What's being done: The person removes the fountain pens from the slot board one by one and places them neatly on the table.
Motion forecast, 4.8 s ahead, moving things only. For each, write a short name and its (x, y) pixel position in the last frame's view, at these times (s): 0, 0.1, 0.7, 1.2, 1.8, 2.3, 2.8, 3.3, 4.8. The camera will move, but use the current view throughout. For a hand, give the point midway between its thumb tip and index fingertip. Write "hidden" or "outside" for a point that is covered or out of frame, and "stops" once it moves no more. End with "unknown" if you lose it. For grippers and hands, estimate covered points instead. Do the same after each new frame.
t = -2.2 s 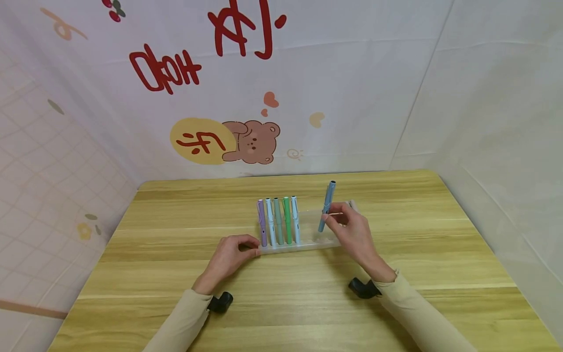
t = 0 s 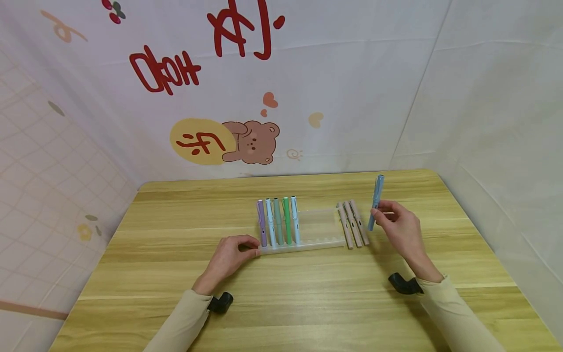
dark blue fountain pen: (376, 202) (376, 203) (377, 208) (373, 213) (369, 217) (367, 216) (367, 217) stops
right hand: (376, 209) (376, 209) (378, 212) (375, 217) (371, 221) (368, 221) (369, 223) stops

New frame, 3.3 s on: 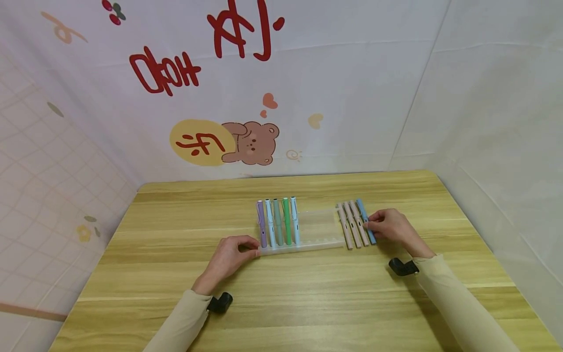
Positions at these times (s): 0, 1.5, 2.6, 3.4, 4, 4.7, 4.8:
dark blue fountain pen: (366, 221) (364, 223) (354, 219) stops
right hand: (368, 226) (367, 228) (358, 212) (325, 227) (308, 231) (298, 229) (297, 229)

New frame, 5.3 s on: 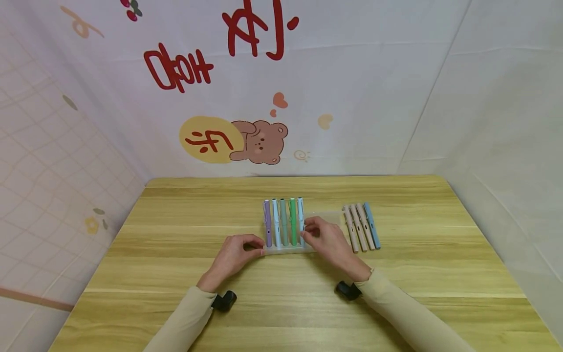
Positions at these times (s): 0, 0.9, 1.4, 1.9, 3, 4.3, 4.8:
light blue fountain pen: (302, 221) (305, 217) (311, 215) (322, 211) (358, 208) (382, 215) (388, 217)
right hand: (302, 230) (304, 226) (309, 223) (322, 221) (359, 219) (383, 224) (390, 225)

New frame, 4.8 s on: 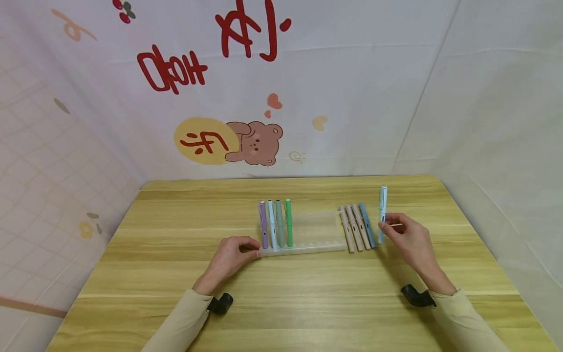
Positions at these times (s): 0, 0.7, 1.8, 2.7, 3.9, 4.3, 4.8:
light blue fountain pen: (383, 214) (386, 212) (380, 219) (376, 220) stops

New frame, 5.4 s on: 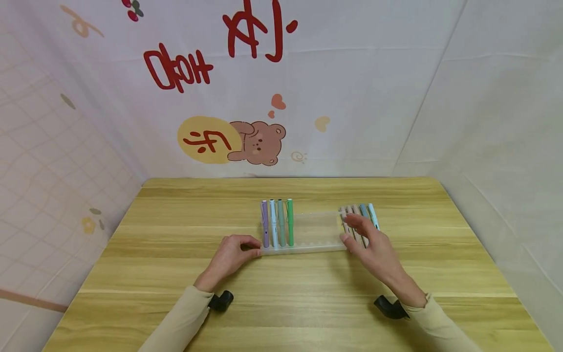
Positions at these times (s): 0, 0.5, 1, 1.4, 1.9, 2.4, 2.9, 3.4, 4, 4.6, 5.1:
right hand: (345, 227) (318, 232) (305, 231) (297, 231) (293, 230) (292, 233) (291, 232) (290, 230) (292, 228) (293, 225) (296, 223)

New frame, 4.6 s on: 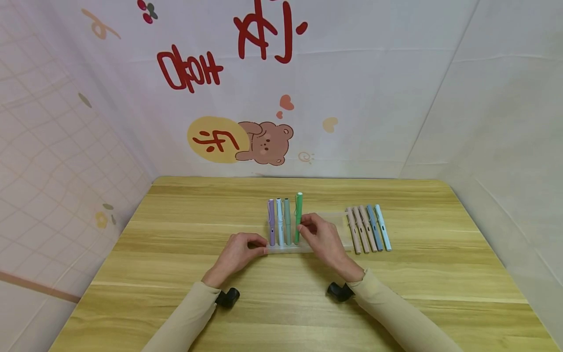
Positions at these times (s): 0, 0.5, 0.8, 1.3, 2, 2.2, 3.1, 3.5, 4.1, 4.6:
bright green fountain pen: (298, 217) (303, 215) (309, 214) (322, 211) (349, 208) (358, 207) (390, 207) (394, 211) (395, 221) (393, 225)
right hand: (299, 225) (303, 223) (308, 223) (322, 220) (349, 218) (359, 217) (391, 214) (396, 216) (398, 227) (397, 230)

